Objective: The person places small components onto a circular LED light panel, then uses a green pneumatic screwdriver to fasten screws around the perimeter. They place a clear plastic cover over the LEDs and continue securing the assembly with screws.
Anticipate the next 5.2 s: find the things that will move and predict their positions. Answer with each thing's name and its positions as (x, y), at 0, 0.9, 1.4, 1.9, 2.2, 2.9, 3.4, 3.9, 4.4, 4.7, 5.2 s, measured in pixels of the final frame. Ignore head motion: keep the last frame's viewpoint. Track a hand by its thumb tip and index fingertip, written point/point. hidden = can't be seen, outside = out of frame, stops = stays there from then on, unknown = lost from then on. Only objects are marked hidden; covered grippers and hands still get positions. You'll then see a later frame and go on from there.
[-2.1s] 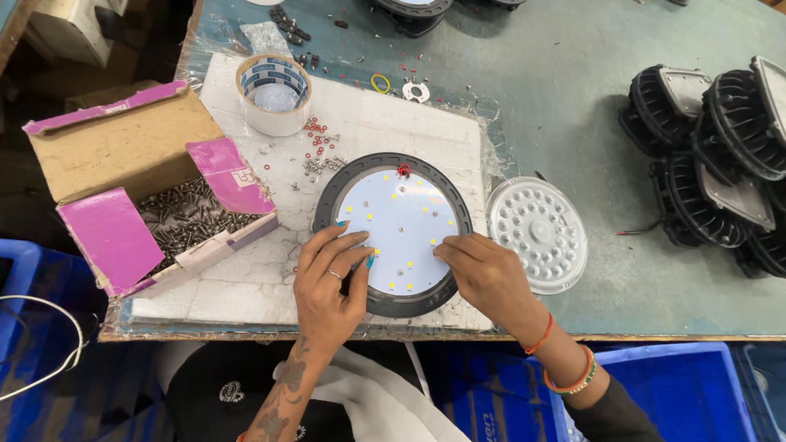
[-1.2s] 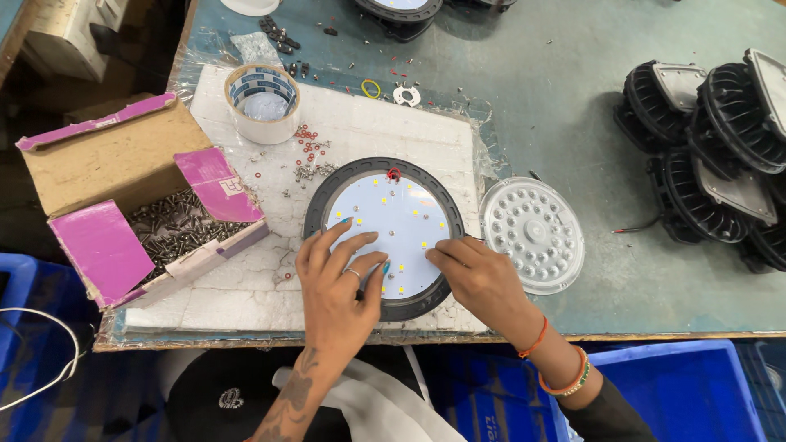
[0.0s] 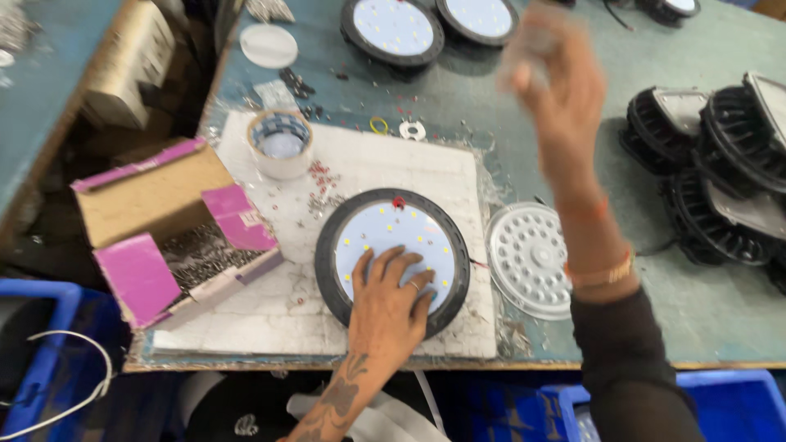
green powered screwdriver: hidden (648, 127) (614, 155) (588, 193) (589, 196) (583, 204) (581, 213) (569, 208) (560, 206) (610, 195) (654, 188)
left hand: (427, 296)/(431, 278) (423, 288)/(431, 274) (420, 285)/(429, 275) (419, 280)/(425, 270) (417, 282)/(425, 271) (417, 281)/(424, 270) (414, 280)/(422, 270) (418, 284)/(422, 268) (420, 282)/(421, 268) (424, 283)/(427, 269) (454, 271)/(463, 267)
right hand: (507, 90)/(519, 73) (693, 182)/(581, 158) (643, 214)/(520, 208) (613, 245)/(496, 226) (605, 248)/(498, 229) (594, 258)/(491, 230) (591, 262)/(491, 230) (571, 257)/(481, 225) (569, 248)/(477, 227) (658, 248)/(528, 225) (700, 252)/(561, 220)

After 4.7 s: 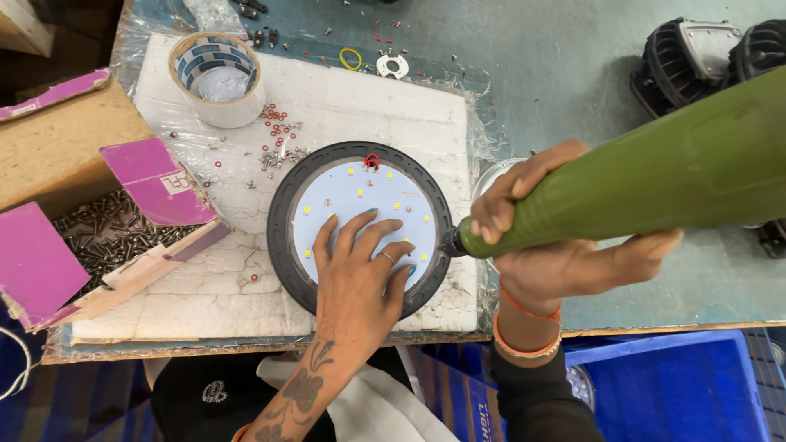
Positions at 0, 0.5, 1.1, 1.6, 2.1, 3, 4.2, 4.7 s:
green powered screwdriver: (645, 176) (710, 171) outside stops
small metal screw: hidden hidden (420, 302) (392, 336) (403, 312) (421, 265) (413, 255) (410, 252)
left hand: (404, 268)/(408, 252) (440, 251)/(449, 247) (400, 309)/(401, 296) (384, 328)/(366, 295) (387, 308)/(397, 305) (382, 294)/(382, 282) stops
right hand: (701, 250)/(532, 209) (761, 259)/(574, 204) (551, 220)/(558, 206) (407, 347)/(397, 332) (411, 322)/(416, 310) (428, 268)/(427, 257) (422, 253)/(414, 246) (421, 257)/(413, 252)

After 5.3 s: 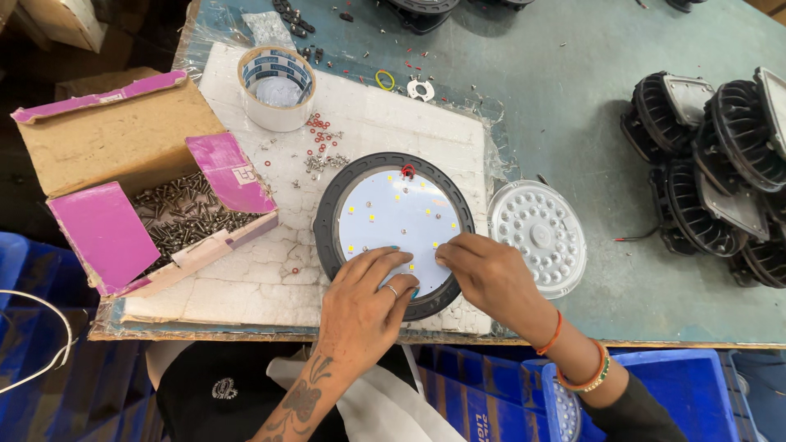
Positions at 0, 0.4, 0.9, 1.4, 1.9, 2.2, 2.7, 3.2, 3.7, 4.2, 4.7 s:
right hand: (446, 261)/(441, 256) (448, 267)/(442, 257) (453, 263)/(443, 256) (454, 265)/(441, 255) (458, 274)/(439, 254) (452, 266)/(442, 256) (458, 273)/(442, 256) (452, 264)/(443, 255) stops

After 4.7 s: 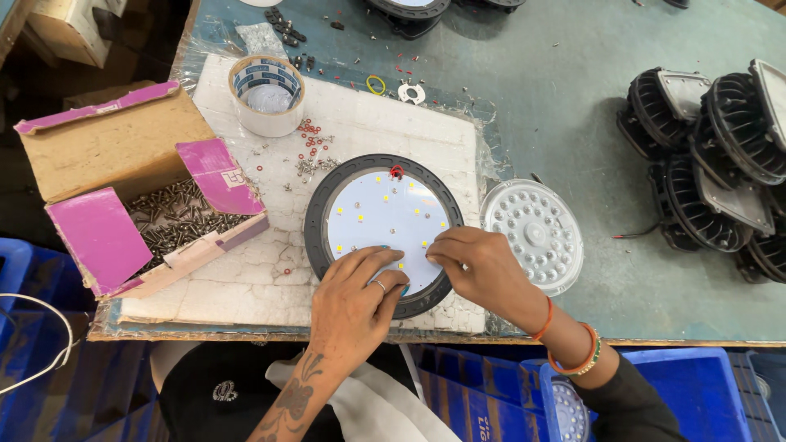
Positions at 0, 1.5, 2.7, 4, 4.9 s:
green powered screwdriver: hidden outside (639, 209) (631, 217) (637, 278)
left hand: (399, 289)/(400, 282) (388, 259)/(395, 249) (378, 199)/(361, 170) stops
right hand: (438, 257)/(431, 252) outside (650, 258)/(552, 225) (645, 266)/(547, 223) (630, 324)/(544, 255)

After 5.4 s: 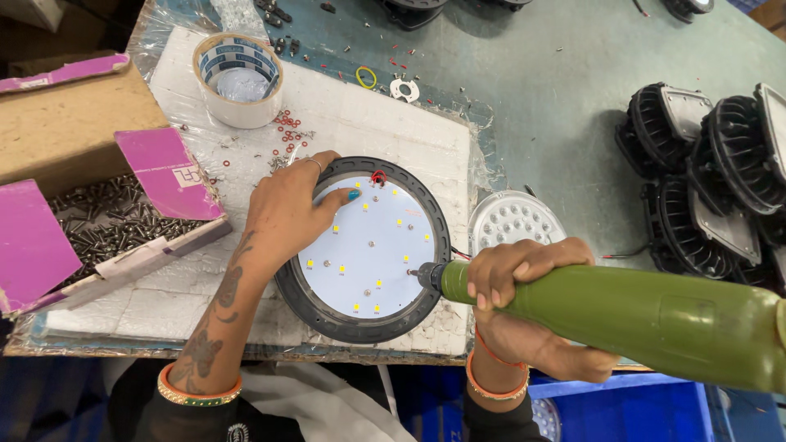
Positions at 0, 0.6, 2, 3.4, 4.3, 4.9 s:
green powered screwdriver: (626, 314) (612, 307) (569, 254) outside stops
clear round plastic lens cover: (517, 233) (517, 233) (517, 233) (517, 233) (517, 233) (556, 250)
left hand: (348, 194)/(332, 157) (348, 194)/(332, 157) (337, 200)/(320, 165) (406, 360)/(425, 342) (424, 335)/(432, 300) (501, 342)/(499, 287)
right hand: (622, 377)/(534, 273) (661, 379)/(546, 280) (580, 315)/(499, 254) (435, 323)/(466, 264) (527, 289)/(540, 288) (552, 237)/(576, 225)

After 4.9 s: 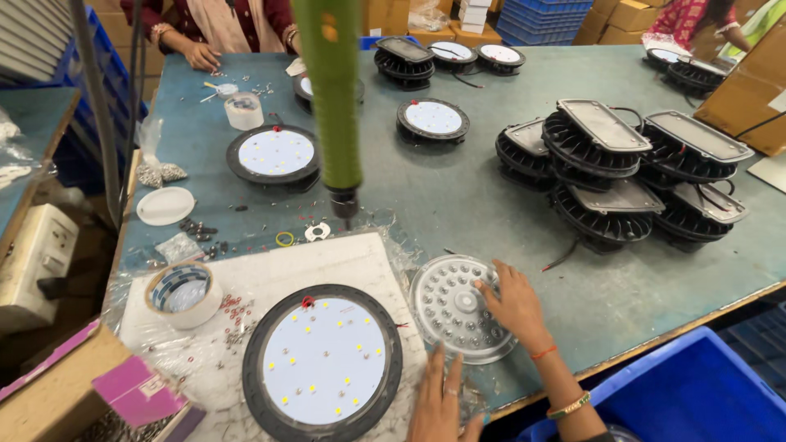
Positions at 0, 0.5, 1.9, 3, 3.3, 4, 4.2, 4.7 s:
clear round plastic lens cover: (464, 304) (484, 313) (411, 336) outside outside (261, 429) (274, 421) (301, 398)
round LED panel in black housing: (323, 362) (323, 362) (323, 362) (353, 358) (332, 383) (333, 369) (323, 386) (314, 402)
left hand: (481, 416)/(453, 359) (466, 383)/(439, 336) (403, 398)/(383, 364) outside outside outside outside (260, 440)/(236, 402)
right hand: (479, 285)/(496, 262) (527, 277)/(521, 270) (494, 316)/(481, 296) (316, 333)/(311, 306) (289, 354)/(282, 340) (355, 311)/(349, 297) (357, 331)/(352, 307) (363, 335)/(360, 303)

